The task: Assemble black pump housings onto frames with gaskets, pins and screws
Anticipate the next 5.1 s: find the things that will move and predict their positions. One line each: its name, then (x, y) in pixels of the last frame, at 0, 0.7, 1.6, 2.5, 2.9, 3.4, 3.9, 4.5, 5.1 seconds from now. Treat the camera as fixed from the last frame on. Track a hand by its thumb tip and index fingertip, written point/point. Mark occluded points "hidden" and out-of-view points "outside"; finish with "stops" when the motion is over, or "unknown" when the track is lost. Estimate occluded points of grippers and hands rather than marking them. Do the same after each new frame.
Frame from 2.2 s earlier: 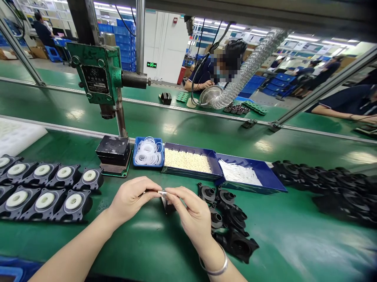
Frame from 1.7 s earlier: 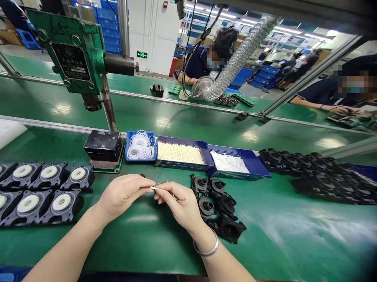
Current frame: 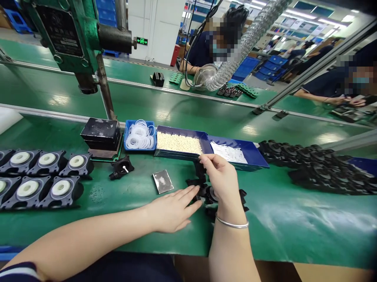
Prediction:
black pump housing: (197, 190) (197, 190) (155, 169) (156, 168) (157, 168) (158, 169) (155, 163) (173, 183) (156, 180)
white plastic pin: (200, 157) hidden (163, 172) (160, 172) (160, 174) (158, 178) (166, 172) (161, 183) (158, 192)
left hand: (191, 224)/(201, 203) (182, 205)/(173, 160) (162, 176)/(159, 159) (155, 175)/(161, 156) (154, 175)/(162, 159) (153, 178)/(163, 162) (159, 167)/(161, 153) (174, 191)/(186, 184) (158, 183)/(158, 175)
right hand: (201, 156)/(199, 159) (207, 157)/(204, 165) (167, 175)/(165, 179) (165, 176)/(162, 182) (164, 178)/(161, 181) (163, 179)/(159, 183) (187, 162)/(177, 166) (210, 157)/(194, 162) (206, 158)/(191, 164)

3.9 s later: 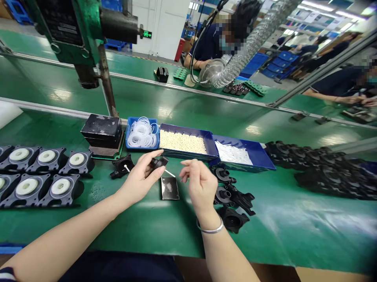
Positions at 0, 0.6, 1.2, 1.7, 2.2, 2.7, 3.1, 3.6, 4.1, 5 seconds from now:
black pump housing: (158, 163) (175, 184) (157, 180) (137, 170) hidden hidden hidden (133, 172) stops
white plastic pin: (169, 173) (162, 183) (157, 191) (139, 172) hidden hidden hidden hidden hidden hidden
white plastic pin: hidden hidden hidden hidden hidden hidden (222, 149) (190, 167) (175, 171) (166, 173)
left hand: (162, 167)/(164, 153) (177, 192)/(189, 185) (161, 183)/(160, 175) (140, 161)/(142, 150) (180, 142)/(176, 140) (187, 142)/(185, 145) (184, 183)/(175, 185) (170, 174)/(166, 181) (166, 175)/(167, 174) (163, 173)/(164, 170)
right hand: (192, 163)/(181, 167) (218, 159)/(199, 164) (213, 160)/(196, 165) (242, 147)/(235, 147) (218, 148)/(223, 147) (223, 142)/(223, 143) (230, 141)/(214, 142) (194, 158)/(186, 152) (178, 174)/(173, 178) (171, 175)/(163, 183)

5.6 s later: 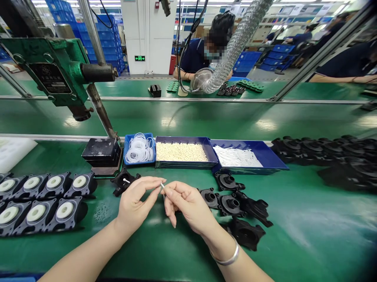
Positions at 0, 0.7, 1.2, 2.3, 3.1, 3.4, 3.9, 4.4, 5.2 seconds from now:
black pump housing: (209, 198) (209, 198) (209, 198) (155, 191) (158, 187) (159, 187) (164, 189) (165, 190) (171, 195)
white plastic pin: (163, 186) (162, 190) (201, 185) (190, 171) (165, 191) (166, 192) (168, 196) (169, 195) (171, 193)
left hand: (158, 190)/(163, 184) (162, 193)/(159, 180) (176, 213)/(184, 191) (168, 201)/(160, 180) (161, 195)/(161, 171) (159, 195)/(165, 174) (159, 197)/(170, 180) (159, 197)/(172, 181) (170, 205)/(171, 177)
right hand: (167, 189)/(163, 195) (165, 192)/(164, 198) (204, 187)/(204, 194) (189, 177)/(186, 180) (167, 196)/(166, 203) (167, 197)/(168, 206) (169, 198)/(171, 211) (168, 197)/(168, 207) (186, 189)/(171, 174)

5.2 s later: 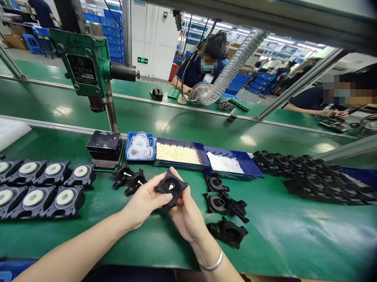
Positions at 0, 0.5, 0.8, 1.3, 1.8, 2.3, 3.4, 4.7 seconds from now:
black pump housing: (171, 189) (191, 188) (192, 185) (189, 184) (171, 171) (142, 169) stops
white plastic pin: (171, 187) (184, 188) (178, 185) (170, 182) (163, 178) (140, 170) (137, 167) (137, 167)
white plastic pin: hidden hidden hidden hidden hidden hidden (227, 160) (195, 162)
left hand: (172, 196)/(172, 172) (174, 206)/(171, 178) (161, 217)/(156, 219) (162, 226)/(158, 224) (155, 214)/(151, 216) (156, 222)/(157, 208) (170, 206)/(181, 194) (174, 155)/(170, 152)
right hand: (186, 183)/(172, 171) (199, 185)/(192, 170) (184, 190)/(178, 175) (178, 193)/(172, 179) (167, 174)/(168, 162) (146, 171)/(146, 161) (222, 154)/(225, 160) (199, 158)/(198, 153)

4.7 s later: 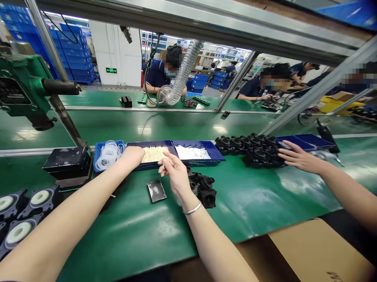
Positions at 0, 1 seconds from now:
white plastic pin: (161, 162) (144, 186)
left hand: (146, 159)/(142, 157) (140, 186)/(140, 188)
right hand: (162, 158)/(163, 153) (146, 189)/(149, 195)

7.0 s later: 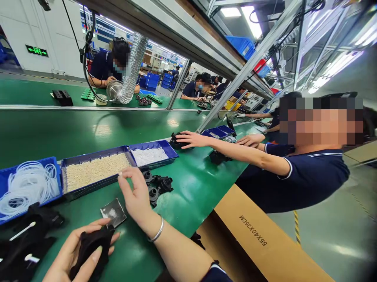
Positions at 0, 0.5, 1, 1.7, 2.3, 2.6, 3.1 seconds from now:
black pump housing: hidden hidden (87, 237) (79, 236) (85, 230) (89, 231) (95, 234)
white plastic pin: (120, 174) (160, 174) (97, 199) (89, 235) (90, 237) (91, 240) (95, 238)
right hand: (124, 182)/(122, 185) (162, 179)/(159, 182) (98, 206)/(101, 205) (92, 238)/(98, 247) (99, 238)/(94, 245) (99, 241)/(95, 250) (111, 213)/(103, 206)

